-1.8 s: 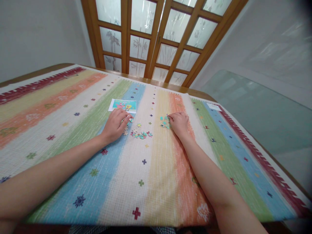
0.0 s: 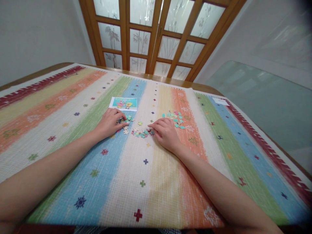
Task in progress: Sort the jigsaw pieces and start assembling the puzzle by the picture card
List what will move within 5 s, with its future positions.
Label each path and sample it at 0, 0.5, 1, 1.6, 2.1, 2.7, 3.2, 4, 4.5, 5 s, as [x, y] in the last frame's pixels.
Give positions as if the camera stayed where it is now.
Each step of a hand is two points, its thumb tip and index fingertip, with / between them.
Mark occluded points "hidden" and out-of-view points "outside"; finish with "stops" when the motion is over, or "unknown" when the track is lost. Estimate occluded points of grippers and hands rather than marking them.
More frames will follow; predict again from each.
turquoise jigsaw piece: hidden [127, 120] [138, 127] [157, 117] [184, 117] [185, 117] [184, 117] stops
left hand: [128, 124]/[126, 121] [128, 119]/[126, 120] [138, 126]/[137, 129] [133, 124]/[133, 126] [128, 119]/[129, 121] [124, 114]/[125, 117] [123, 115]/[124, 115] [125, 120]/[126, 119] [129, 120]/[130, 117] [136, 119]/[131, 123]
right hand: [154, 129]/[148, 128] [154, 129]/[148, 129] [140, 132]/[140, 132] [160, 119]/[158, 121] [188, 118]/[186, 120] [188, 117]/[186, 119] [177, 108]/[173, 110] [151, 127]/[149, 129] [150, 126]/[148, 128] [147, 127]/[144, 127]

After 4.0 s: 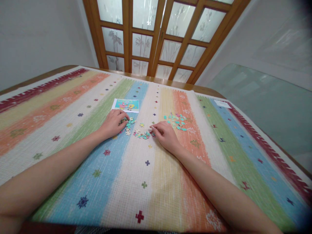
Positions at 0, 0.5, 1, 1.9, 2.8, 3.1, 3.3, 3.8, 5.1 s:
turquoise jigsaw piece: hidden [132, 121] [138, 121] [189, 117] [188, 120] stops
left hand: [127, 122]/[128, 121] [131, 121]/[132, 118] [138, 120]/[134, 124] [130, 117]/[130, 121] [127, 122]/[123, 124] [124, 120]/[126, 120] [123, 124]/[123, 123] [127, 126]/[120, 123] [126, 122]/[122, 124]
right hand: [153, 128]/[150, 131] [152, 128]/[150, 130] [149, 128]/[145, 128] [194, 116]/[190, 118] [166, 119]/[165, 121] [151, 131]/[149, 132] stops

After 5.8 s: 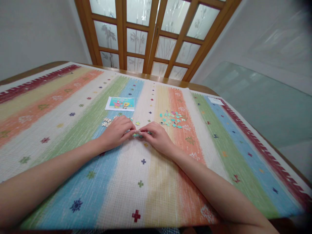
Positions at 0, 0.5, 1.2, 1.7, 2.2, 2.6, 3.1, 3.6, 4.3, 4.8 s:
turquoise jigsaw piece: [137, 131] [171, 109] hidden hidden hidden hidden hidden hidden hidden hidden
bunch of loose jigsaw pieces: [109, 122] [109, 122] [109, 122] [109, 122] [109, 122] [109, 122] [109, 122] [121, 124] [125, 124] [124, 123]
left hand: [137, 132]/[133, 133] [125, 117]/[125, 118] [117, 110]/[119, 112] [119, 114]/[124, 110] [120, 122]/[126, 121] [117, 120]/[122, 120] [108, 118]/[112, 120] [117, 132]/[120, 119] [116, 125]/[119, 121] [117, 125]/[119, 123]
right hand: [140, 133]/[137, 134] [173, 107]/[172, 110] [176, 102]/[172, 101] [150, 123]/[145, 122] stops

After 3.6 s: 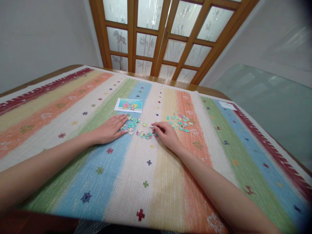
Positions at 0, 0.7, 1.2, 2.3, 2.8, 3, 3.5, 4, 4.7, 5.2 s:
turquoise jigsaw piece: hidden hidden [126, 124] [139, 131] [183, 117] [183, 117] [171, 111] hidden hidden hidden
left hand: [125, 132]/[127, 120] [124, 126]/[127, 121] [124, 125]/[126, 124] [139, 132]/[137, 136] [128, 121]/[130, 122] [128, 121]/[131, 122] [127, 119]/[130, 121] [121, 121]/[123, 119] [117, 122]/[121, 122] [126, 123]/[124, 120]
right hand: [155, 128]/[151, 127] [155, 127]/[151, 126] [156, 127]/[152, 126] [140, 132]/[142, 139] [186, 115]/[185, 119] [184, 113]/[183, 117] [172, 109]/[175, 111] [151, 123]/[151, 129] stops

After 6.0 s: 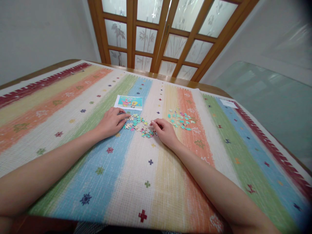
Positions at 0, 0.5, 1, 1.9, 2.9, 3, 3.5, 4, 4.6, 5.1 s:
turquoise jigsaw piece: hidden hidden [131, 120] [139, 124] [172, 104] hidden hidden hidden hidden hidden
left hand: [127, 120]/[131, 116] [129, 121]/[131, 117] [131, 121]/[130, 119] [140, 124]/[136, 131] [126, 113]/[126, 119] [125, 112]/[126, 118] [133, 124]/[138, 116] [127, 127]/[133, 119] [128, 129]/[136, 123] [127, 126]/[130, 116]
right hand: [152, 122]/[150, 127] [152, 122]/[150, 127] [152, 122]/[150, 127] [140, 126]/[143, 135] [173, 104]/[175, 106] [171, 102]/[173, 104] [151, 127]/[148, 125] [153, 127]/[149, 126] [153, 127]/[148, 125] [148, 126]/[145, 121]

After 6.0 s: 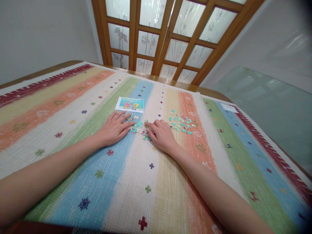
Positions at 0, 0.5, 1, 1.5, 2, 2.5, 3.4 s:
turquoise jigsaw piece: hidden [134, 125] [135, 125] [142, 128] [170, 114] [168, 114] hidden
left hand: [130, 128]/[135, 124] [134, 126]/[134, 124] [136, 126]/[134, 125] [141, 129]/[139, 131] [133, 121]/[134, 120] stops
right hand: [148, 130]/[145, 124] [147, 129]/[145, 124] [148, 128]/[146, 125] [144, 127]/[145, 133] [172, 112]/[172, 116] [169, 112]/[171, 112] [146, 124]/[146, 127]

